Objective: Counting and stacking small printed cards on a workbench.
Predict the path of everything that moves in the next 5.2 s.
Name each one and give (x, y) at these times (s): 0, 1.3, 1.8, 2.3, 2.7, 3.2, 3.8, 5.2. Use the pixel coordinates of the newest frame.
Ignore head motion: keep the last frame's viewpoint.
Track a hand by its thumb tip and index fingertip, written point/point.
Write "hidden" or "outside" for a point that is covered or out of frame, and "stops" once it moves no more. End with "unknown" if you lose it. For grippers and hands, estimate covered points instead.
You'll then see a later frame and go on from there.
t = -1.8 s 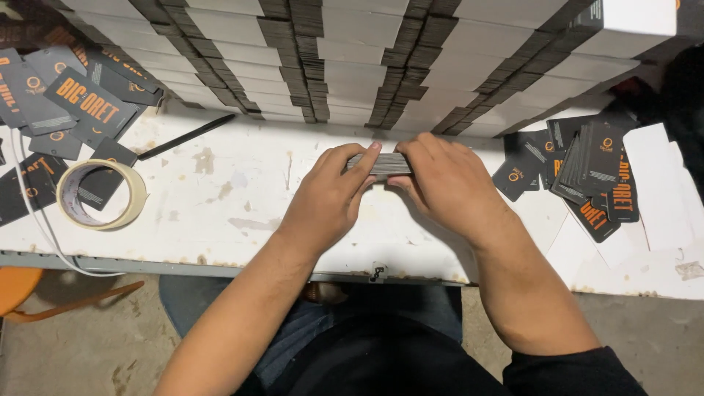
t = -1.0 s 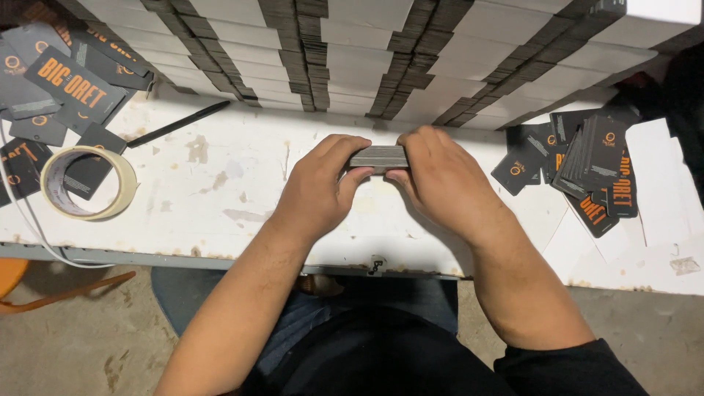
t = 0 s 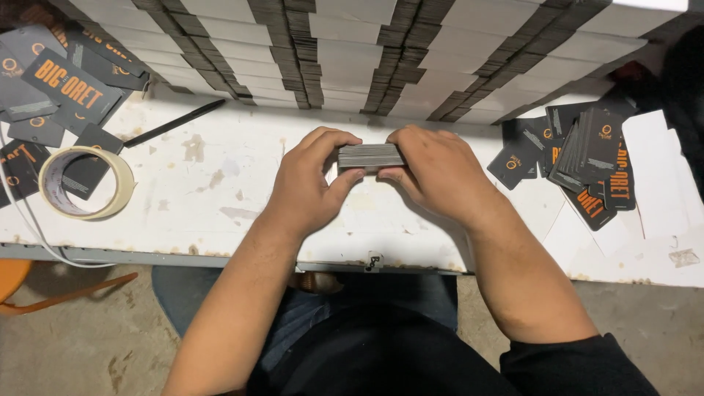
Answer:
stack of black printed cards: (371, 156) (368, 167) (369, 169) (371, 169) (374, 173) (375, 168) (388, 173) (317, 127)
left hand: (361, 171)/(358, 143) (354, 179)/(351, 156) (357, 182)/(353, 162) (369, 176)/(357, 165) (369, 181)/(359, 164) (372, 185)/(366, 160) (387, 185)/(381, 163) (309, 139)/(300, 129)
right hand: (382, 171)/(393, 144) (397, 180)/(399, 152) (393, 184)/(402, 161) (389, 180)/(393, 155) (376, 183)/(384, 164) (381, 181)/(386, 163) (391, 191)/(406, 147) unknown

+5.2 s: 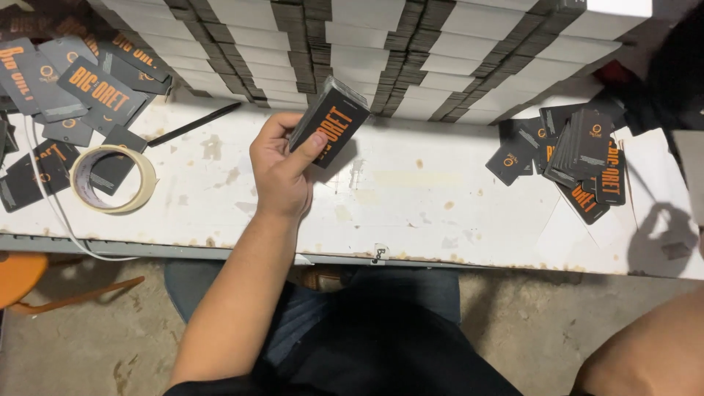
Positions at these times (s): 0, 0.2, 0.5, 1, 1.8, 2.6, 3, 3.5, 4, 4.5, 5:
stack of black printed cards: (329, 122) (323, 121) (334, 129) (371, 162) (377, 166) (395, 171) (395, 181) stops
yellow and white paper wrapper: hidden (650, 187) (412, 193) (398, 202) stops
left hand: (322, 133)/(314, 125) (316, 128)/(309, 121) (330, 136)/(318, 123) (373, 175)/(359, 156) (379, 176)/(369, 161) (393, 173)/(384, 147) (385, 177)/(383, 159) (386, 179)/(387, 166) (394, 198)/(394, 185) (392, 199)/(384, 193) (392, 199)/(381, 195)

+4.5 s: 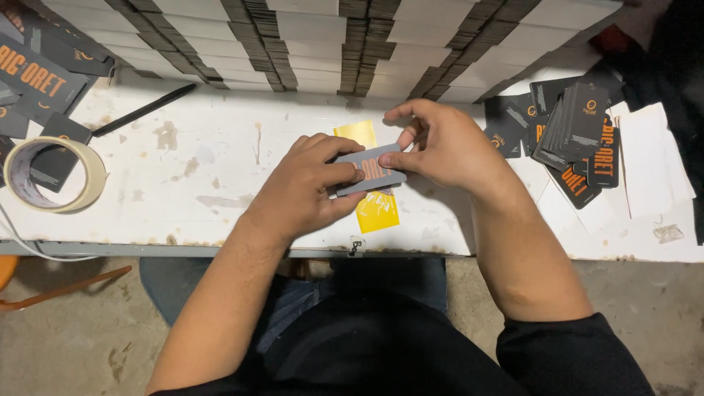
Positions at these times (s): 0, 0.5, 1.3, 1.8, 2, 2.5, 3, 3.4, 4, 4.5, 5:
yellow and white paper wrapper: (374, 197) (374, 197) (374, 197) (374, 197) (374, 197) (361, 198) (346, 148) (351, 161) (362, 163) stops
left hand: (365, 191)/(356, 185) (365, 191)/(353, 187) (365, 189)/(354, 185) (343, 201)/(355, 185) (340, 207)/(354, 188) (344, 213)/(349, 188) (356, 215)/(350, 190) (359, 195)/(351, 190) (357, 181)/(352, 186) (358, 178)/(353, 180) (354, 175)/(351, 179)
right hand: (385, 164)/(391, 122) (384, 164)/(391, 128) (396, 189)/(389, 168) (400, 186)/(393, 171) (390, 212)/(380, 192) (369, 232)/(368, 225) (374, 196)/(351, 191) (366, 177)/(346, 175) (372, 183)/(371, 154) (374, 171)/(380, 165) (375, 170)/(379, 163)

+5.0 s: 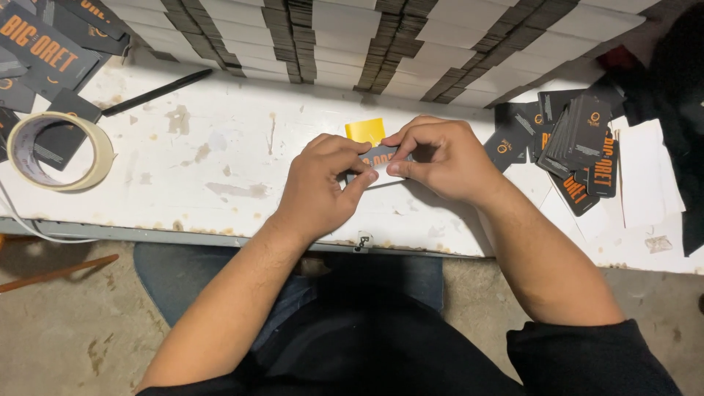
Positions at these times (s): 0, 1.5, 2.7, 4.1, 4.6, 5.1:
yellow and white paper wrapper: (376, 157) (370, 152) (371, 164) (379, 169) (383, 169) (389, 167)
left hand: (369, 171)/(367, 175) (371, 196)/(383, 172) (370, 181)/(375, 179) (388, 174)/(374, 149) (387, 167)/(381, 150) (386, 162)/(382, 149)
right hand: (389, 168)/(395, 161) (392, 151)/(386, 140) (379, 159)/(379, 153) (382, 155)/(385, 162) (382, 165)/(384, 157) (388, 186)/(392, 148)

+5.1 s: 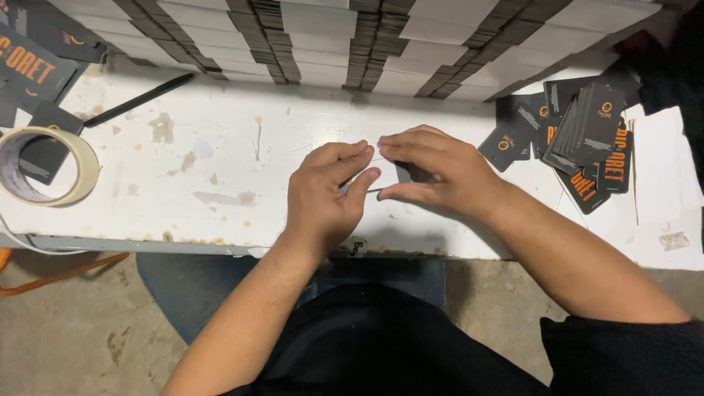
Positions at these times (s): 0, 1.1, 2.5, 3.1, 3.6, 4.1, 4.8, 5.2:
stack of black printed cards: (376, 172) (373, 176) (368, 176) (366, 180) (312, 152) (290, 154) stops
yellow and white paper wrapper: (380, 172) (375, 174) (369, 174) (372, 179) (318, 151) (295, 151) stops
left hand: (375, 168)/(371, 153) (365, 174)/(367, 168) (366, 179)/(363, 159) (365, 181)/(361, 165) (304, 154)/(305, 138) (284, 154)/(282, 140) stops
right hand: (377, 193)/(381, 154) (374, 190)/(375, 158) (374, 170)/(379, 163) (368, 203)/(362, 157) (315, 174)/(312, 140) (310, 184)/(305, 177) (314, 215)/(328, 211) (317, 215)/(327, 211)

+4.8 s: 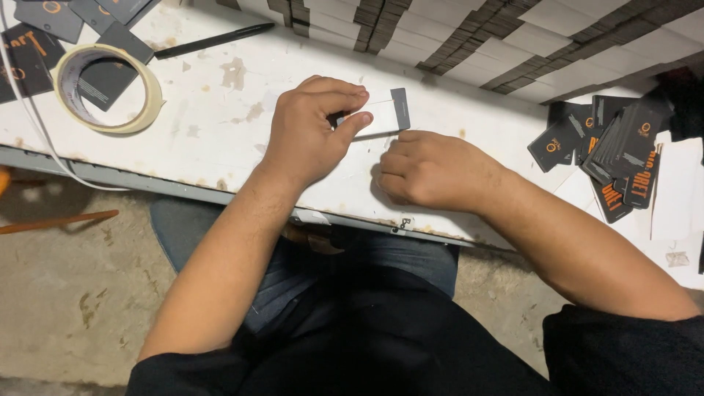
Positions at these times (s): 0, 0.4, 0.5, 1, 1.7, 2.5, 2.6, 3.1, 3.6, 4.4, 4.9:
right hand: (378, 181)/(391, 180) (385, 180)/(394, 178) (385, 179)/(392, 175) (385, 172)/(392, 185) (393, 178)/(399, 183) (387, 185)/(393, 175) (383, 186)/(385, 178) (384, 184)/(388, 176) (382, 183)/(390, 179) (383, 185)/(380, 180) (382, 177)/(384, 175)

